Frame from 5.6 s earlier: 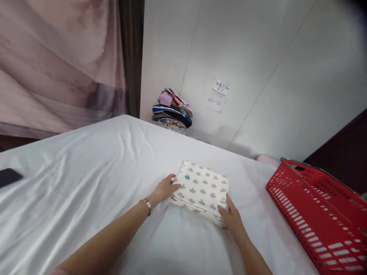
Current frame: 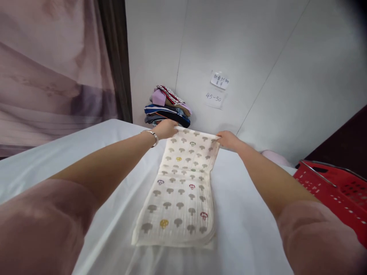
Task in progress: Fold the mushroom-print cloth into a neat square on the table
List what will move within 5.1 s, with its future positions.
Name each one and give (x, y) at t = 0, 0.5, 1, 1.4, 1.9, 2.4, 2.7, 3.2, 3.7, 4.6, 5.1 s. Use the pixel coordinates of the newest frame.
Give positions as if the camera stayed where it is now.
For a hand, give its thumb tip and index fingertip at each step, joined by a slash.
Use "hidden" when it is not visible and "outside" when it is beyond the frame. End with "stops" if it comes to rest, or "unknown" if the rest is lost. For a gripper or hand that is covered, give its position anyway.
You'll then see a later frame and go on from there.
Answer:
cream mushroom-print cloth: (185, 177) (183, 172) (182, 193) (184, 204) (182, 209) stops
left hand: (176, 132)/(178, 131) (177, 135)/(178, 135) (160, 175)/(169, 170) (145, 219)/(158, 211) (138, 239)/(154, 230) (143, 245)/(157, 232) (160, 241)/(167, 233) (166, 239)/(171, 232) (168, 237)/(172, 231) (162, 237)/(165, 232) (129, 242)/(140, 230)
right hand: (219, 141)/(215, 140) (211, 143)/(209, 144) (222, 187)/(215, 182) (218, 224)/(210, 216) (220, 239)/(209, 228) (218, 244)/(209, 226) (197, 250)/(188, 230) (196, 240)/(187, 234) (193, 235)/(186, 233) (187, 235)/(182, 235) (188, 240)/(181, 234)

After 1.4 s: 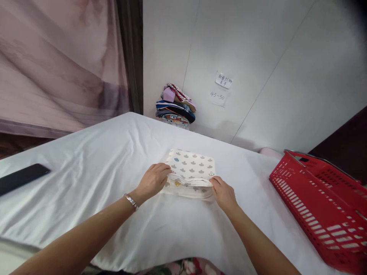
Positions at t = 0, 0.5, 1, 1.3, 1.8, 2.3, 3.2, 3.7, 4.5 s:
left hand: (165, 177)/(173, 175) (161, 189)/(170, 186) (164, 191)/(173, 185) (174, 192)/(179, 189) (178, 190)/(181, 188) (180, 190)/(182, 188) (176, 190)/(177, 188) (154, 190)/(161, 186) (162, 187)/(167, 182)
right hand: (214, 187)/(208, 183) (215, 197)/(207, 191) (213, 198)/(207, 188) (199, 200)/(193, 189) (198, 194)/(192, 191) (196, 192)/(191, 191) (192, 191)/(189, 192) (193, 194)/(188, 192) (193, 195)/(187, 190)

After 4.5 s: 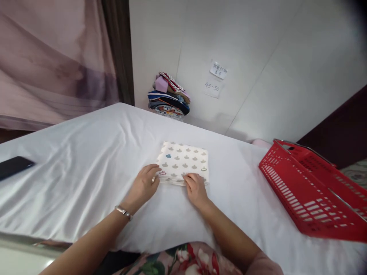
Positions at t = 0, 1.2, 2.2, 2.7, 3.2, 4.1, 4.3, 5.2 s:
left hand: (156, 176)/(161, 171) (165, 173)/(162, 178) (169, 165)/(170, 157) (175, 159)/(174, 155) (178, 153)/(176, 145) (177, 152)/(176, 145) (175, 154)/(174, 146) (164, 166)/(158, 163)
right hand: (187, 182)/(181, 178) (207, 177)/(207, 175) (186, 162)/(188, 152) (188, 155)/(193, 149) (185, 150)/(189, 144) (192, 156)/(196, 151) (192, 156)/(195, 150) (202, 178)/(206, 169)

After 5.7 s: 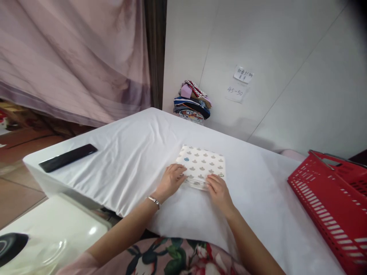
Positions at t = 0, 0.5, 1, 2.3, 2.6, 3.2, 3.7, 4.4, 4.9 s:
left hand: (185, 175)/(186, 169) (189, 176)/(191, 177) (192, 180)/(195, 176) (186, 178)/(191, 178) (190, 179)/(192, 181) (179, 179)/(181, 178) (173, 177)/(173, 173) (185, 175)/(187, 177) (190, 174)/(193, 167)
right hand: (209, 183)/(204, 180) (205, 181)/(200, 181) (205, 184)/(200, 179) (201, 183)/(196, 181) (201, 183)/(196, 180) (199, 185)/(195, 182) (197, 184)/(193, 182) (197, 183)/(192, 183) (215, 183)/(212, 189)

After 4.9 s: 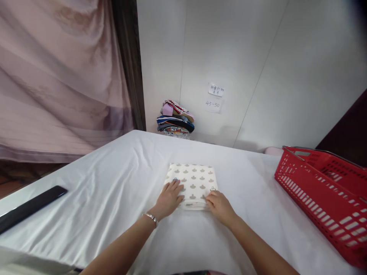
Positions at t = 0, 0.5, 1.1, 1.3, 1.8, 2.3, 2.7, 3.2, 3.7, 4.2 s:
left hand: (181, 195)/(184, 186) (191, 198)/(191, 185) (184, 181)/(183, 172) (185, 181)/(184, 172) (174, 183)/(168, 181) (170, 180)/(165, 175) (167, 194)/(170, 186) (177, 199)/(180, 196) (178, 199)/(180, 200) (177, 200)/(180, 201)
right hand: (209, 199)/(207, 206) (191, 182)/(189, 176) (200, 172)/(203, 166) (201, 174)/(204, 167) (211, 188)/(216, 179) (205, 195)/(209, 183) (200, 205)/(195, 200) (195, 204)/(192, 203) (192, 201)/(191, 205) (191, 203)/(189, 204)

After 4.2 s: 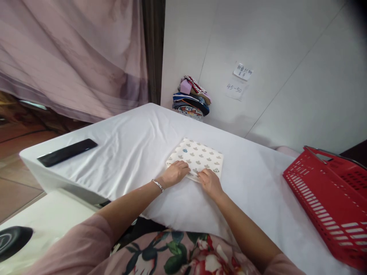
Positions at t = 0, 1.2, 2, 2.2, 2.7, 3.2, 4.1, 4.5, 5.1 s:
left hand: (188, 171)/(189, 172) (166, 164)/(168, 163) (182, 163)/(184, 157) (179, 154)/(178, 149) (181, 163)/(178, 153) (193, 177)/(195, 171) (194, 177)/(193, 178) stops
right hand: (199, 176)/(197, 177) (191, 175)/(188, 175) (210, 187)/(205, 180) (220, 171)/(219, 166) (217, 169)/(221, 158) (215, 180)/(208, 175) (206, 180)/(203, 182) stops

